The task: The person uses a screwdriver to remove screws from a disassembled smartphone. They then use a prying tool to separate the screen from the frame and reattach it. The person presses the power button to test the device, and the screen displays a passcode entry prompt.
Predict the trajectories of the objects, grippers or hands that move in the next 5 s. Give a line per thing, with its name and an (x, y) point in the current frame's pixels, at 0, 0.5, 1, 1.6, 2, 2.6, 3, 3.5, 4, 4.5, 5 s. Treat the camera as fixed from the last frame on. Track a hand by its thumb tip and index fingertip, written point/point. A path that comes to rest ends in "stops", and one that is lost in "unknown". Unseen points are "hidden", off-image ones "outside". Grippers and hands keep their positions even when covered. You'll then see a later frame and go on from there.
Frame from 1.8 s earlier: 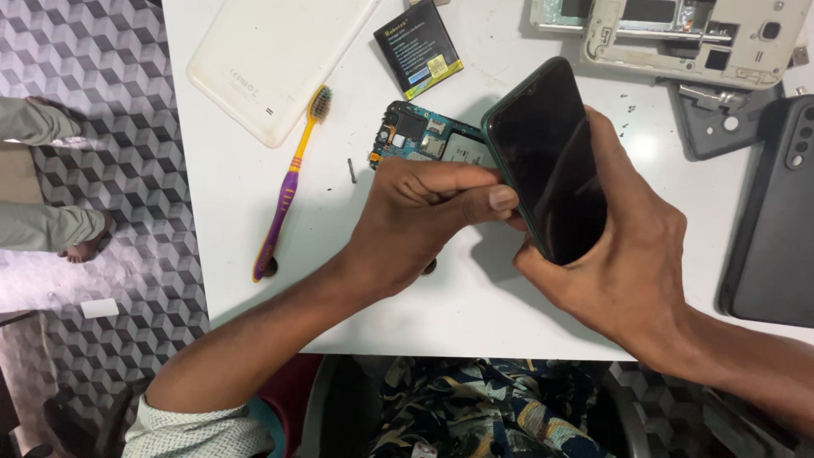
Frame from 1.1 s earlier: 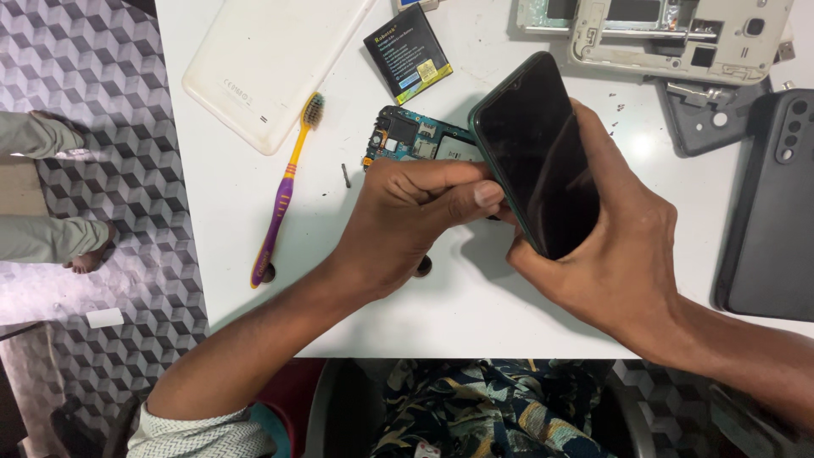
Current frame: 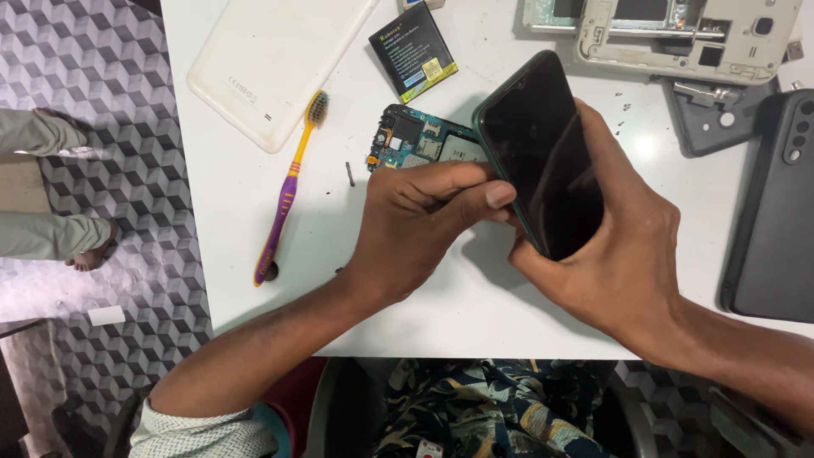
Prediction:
dark green smartphone: (539, 155) (543, 151) (542, 149) (563, 139) (600, 163) (587, 182) (583, 177) (583, 178) (576, 179) stops
left hand: (503, 195)/(518, 195) (500, 197)/(520, 192) (500, 185)/(509, 187) (490, 183)/(511, 181) (485, 192)/(507, 190) (479, 185)/(491, 159) (485, 191)/(500, 163) (487, 202)/(503, 178) (490, 219)/(507, 177) (493, 225)/(511, 189) (495, 225)/(513, 187)
right hand: (518, 231)/(565, 100) (520, 224)/(578, 89) (525, 228)/(585, 91) (539, 224)/(608, 82) (589, 244)/(580, 104) (584, 264)/(570, 114) (583, 261)/(573, 115) (581, 259)/(575, 115) (575, 258)/(569, 118) (573, 262)/(563, 119) (571, 263)/(560, 120)

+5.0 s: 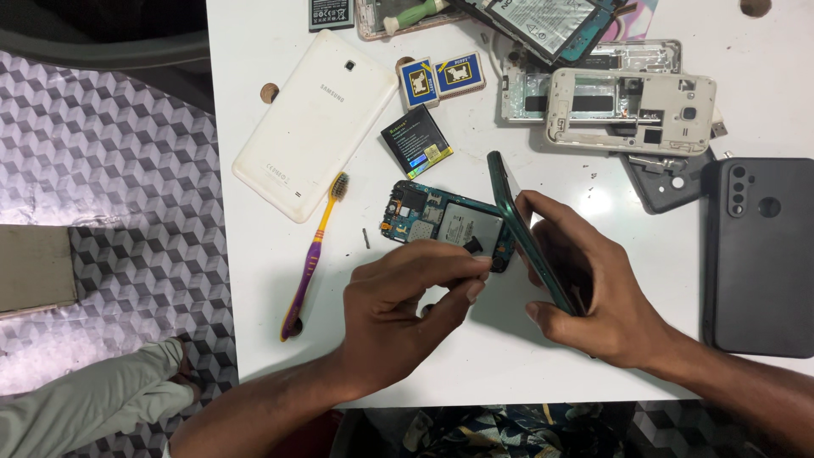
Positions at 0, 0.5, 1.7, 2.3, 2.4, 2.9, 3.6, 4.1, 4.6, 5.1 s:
dark green smartphone: (537, 244) (535, 245) (532, 233) (527, 234) (525, 234) (525, 233) (524, 232) (522, 233) (521, 234) (509, 235)
left hand: (473, 289)/(484, 258) (471, 290)/(480, 257) (471, 301)/(477, 279) (460, 275)/(476, 263) (464, 275)/(477, 262) (468, 282)/(480, 272) (467, 277)/(480, 265) (466, 279)/(481, 267) (464, 282)/(478, 274) (471, 287)/(474, 277)
right hand: (542, 317)/(523, 198) (535, 316)/(525, 199) (511, 307)/(541, 189) (506, 308)/(536, 191) (505, 307)/(536, 190) (505, 307)/(538, 189) (503, 307)/(538, 189) (501, 309)/(538, 190) (501, 308)/(538, 190) (494, 305)/(531, 190)

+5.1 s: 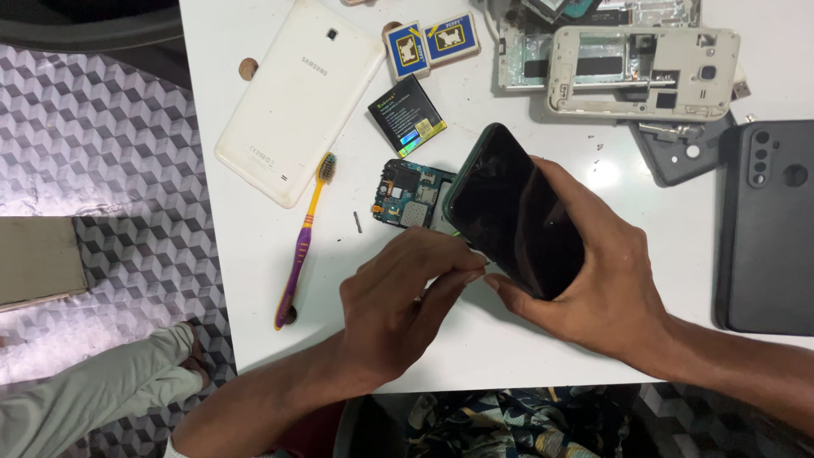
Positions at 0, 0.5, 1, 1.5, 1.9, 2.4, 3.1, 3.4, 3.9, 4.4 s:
dark green smartphone: (515, 211) (509, 209) (492, 215) (495, 217) (489, 217) (488, 218) (487, 218) (488, 222) (487, 228) (483, 237)
left hand: (472, 269)/(474, 259) (468, 268)/(468, 254) (446, 266)/(459, 256) (431, 267)/(454, 264) (439, 269)/(454, 262) (438, 269)/(447, 261) (432, 275)/(446, 260) (428, 276)/(453, 265) (440, 260)/(458, 272) (445, 271)/(470, 269)
right hand: (500, 286)/(540, 159) (491, 284)/(533, 159) (482, 287)/(522, 166) (487, 287)/(532, 165) (486, 288)/(526, 166) (483, 288)/(523, 166) (486, 284)/(532, 170) (487, 291)/(531, 175) (490, 286)/(525, 175) (495, 305)/(494, 190)

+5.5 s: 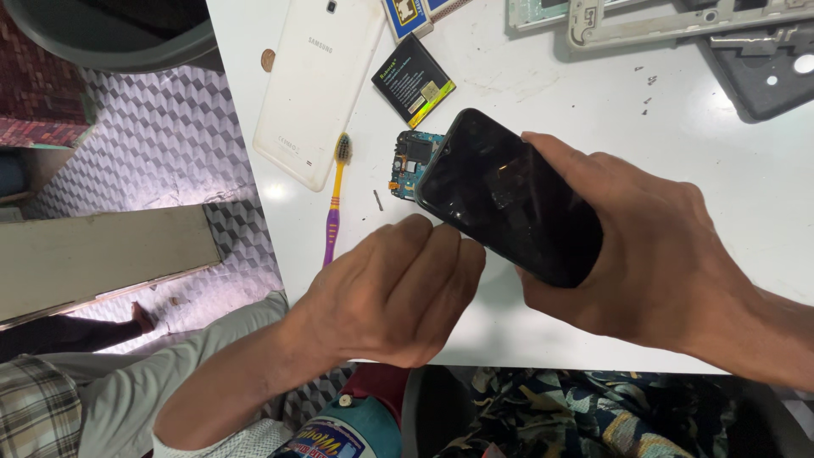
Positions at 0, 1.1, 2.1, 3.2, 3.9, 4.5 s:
dark green smartphone: (510, 197) (515, 198) (525, 188) stops
left hand: (440, 246)/(460, 233) (466, 249)/(456, 233) (487, 238)/(440, 155) (471, 246)/(451, 140) (478, 250)/(451, 140) (473, 253)/(456, 138)
right hand: (533, 277)/(525, 143) (534, 281)/(527, 145) (546, 266)/(540, 122) (538, 265)/(548, 121) (543, 265)/(550, 121) (549, 268)/(555, 118)

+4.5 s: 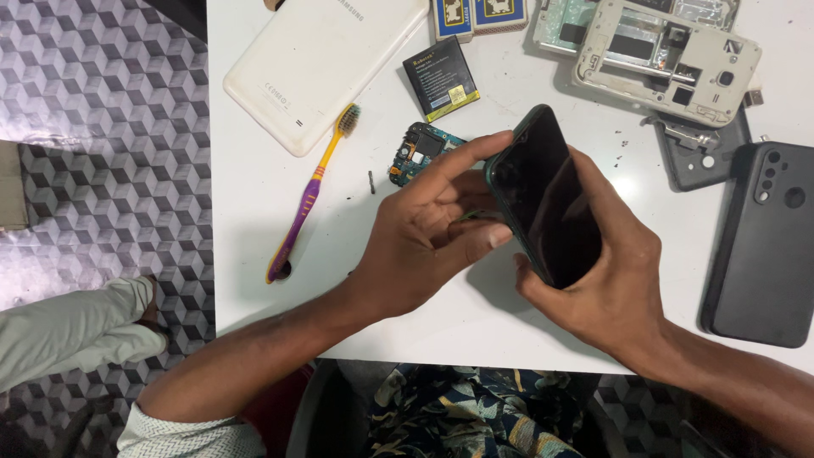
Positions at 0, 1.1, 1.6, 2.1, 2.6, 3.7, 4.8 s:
right hand: (525, 265)/(567, 146) (522, 262)/(568, 144) (519, 263)/(563, 144) (518, 260)/(564, 146) (516, 260)/(565, 144) (502, 262)/(571, 150) (500, 261)/(565, 146)

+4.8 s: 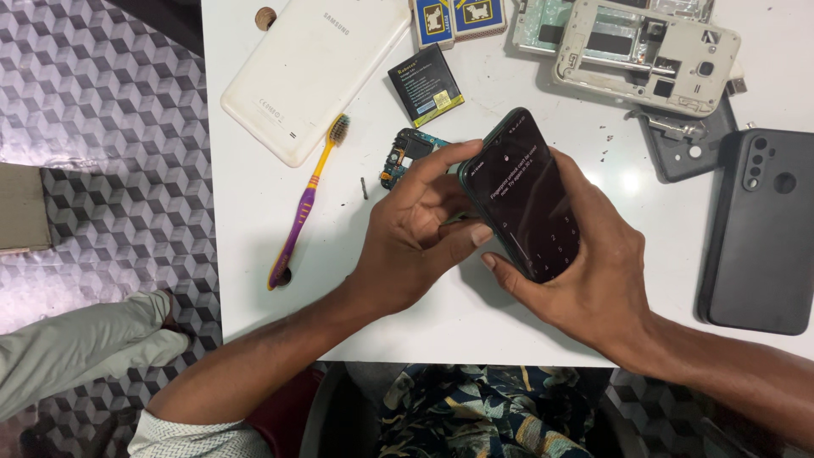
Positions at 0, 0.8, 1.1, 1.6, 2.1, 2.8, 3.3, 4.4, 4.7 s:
dark green smartphone: (520, 196) (523, 195) (530, 192) (517, 191) (525, 181) (537, 171) (535, 173) (526, 178) (528, 177)
left hand: (483, 234)/(473, 144) (486, 236)/(479, 142) (485, 242)/(481, 136) (466, 201)/(465, 129) (446, 187)/(451, 117) (470, 212)/(484, 168) (475, 213)/(492, 175) (479, 214)/(496, 189) (479, 216)/(497, 188)
right hand: (490, 260)/(546, 147) (491, 263)/(549, 148) (498, 260)/(556, 147) (493, 270)/(569, 138) (505, 263)/(567, 144) (508, 248)/(565, 139) (505, 248)/(583, 136) (502, 256)/(571, 143) (502, 257)/(573, 143)

